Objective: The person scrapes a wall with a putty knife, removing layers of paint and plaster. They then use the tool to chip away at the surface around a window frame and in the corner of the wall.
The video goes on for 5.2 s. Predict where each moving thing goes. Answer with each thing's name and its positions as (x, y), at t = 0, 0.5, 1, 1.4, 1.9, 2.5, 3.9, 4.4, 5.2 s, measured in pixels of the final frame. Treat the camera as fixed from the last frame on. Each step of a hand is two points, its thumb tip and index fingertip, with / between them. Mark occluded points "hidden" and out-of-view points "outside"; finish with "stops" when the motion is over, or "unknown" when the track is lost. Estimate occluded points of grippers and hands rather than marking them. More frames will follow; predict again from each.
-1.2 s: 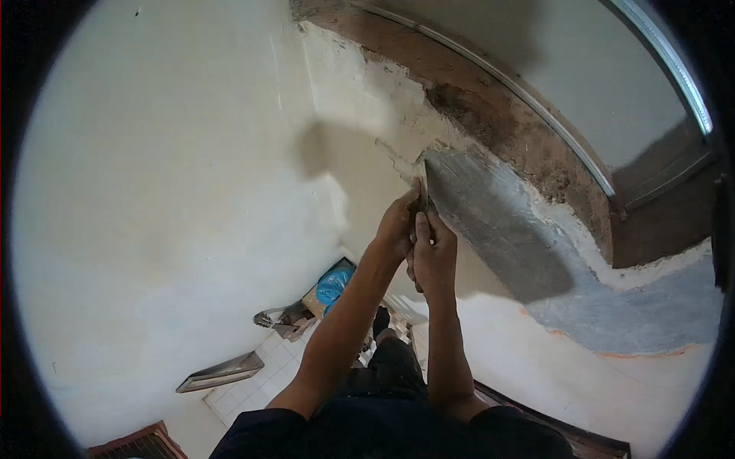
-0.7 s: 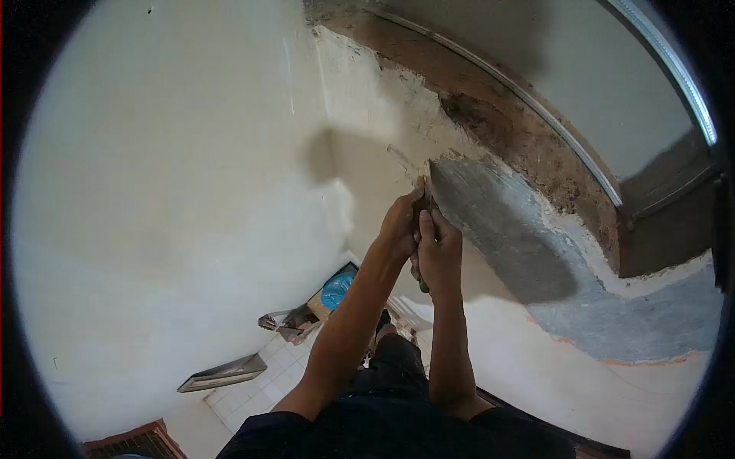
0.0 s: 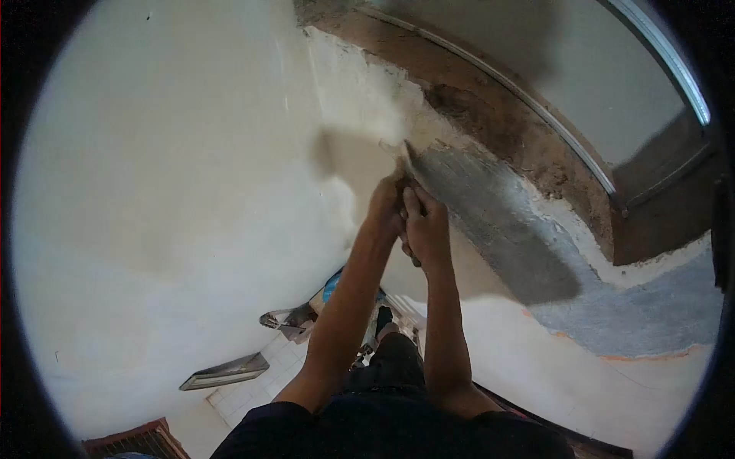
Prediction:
metal putty knife: (407, 174) (384, 189) (420, 209) (414, 201) (384, 173) (397, 183) (420, 188) (414, 174) (419, 167)
left hand: (394, 157)/(412, 172) (376, 175)/(386, 187) (409, 198)/(424, 212) (403, 190)/(415, 205) (383, 169)/(397, 181) (391, 177)/(405, 191) (411, 188)/(418, 195) (403, 168)/(410, 175) (408, 159)/(415, 167)
right hand: (407, 189)/(399, 201) (383, 204)/(382, 193) (415, 223)/(420, 219) (408, 215)/(413, 211) (386, 188)/(388, 191) (396, 196)/(396, 192) (413, 202)/(415, 203) (404, 177)/(408, 175) (409, 174)/(413, 171)

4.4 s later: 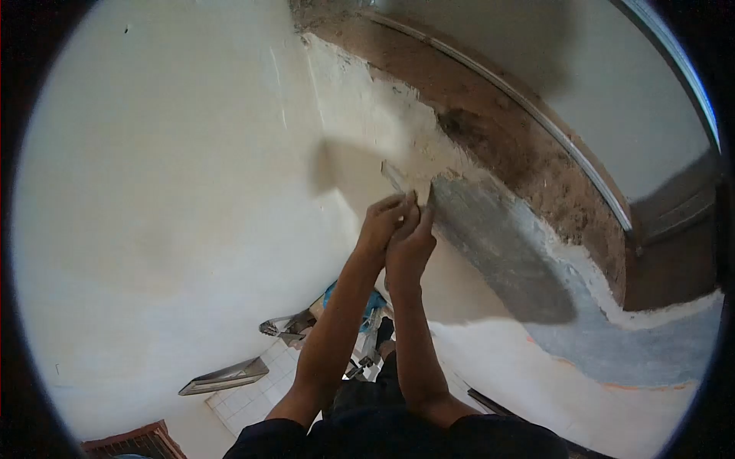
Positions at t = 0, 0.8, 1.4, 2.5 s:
metal putty knife: (421, 202) (427, 195) (447, 213) (421, 180)
left hand: (410, 195)/(417, 201) (416, 185)/(423, 193) (434, 214)/(444, 209) (410, 178)/(415, 195)
right hand: (412, 206)/(416, 202) (417, 204)/(421, 200) (438, 224)/(447, 218) (413, 199)/(429, 181)

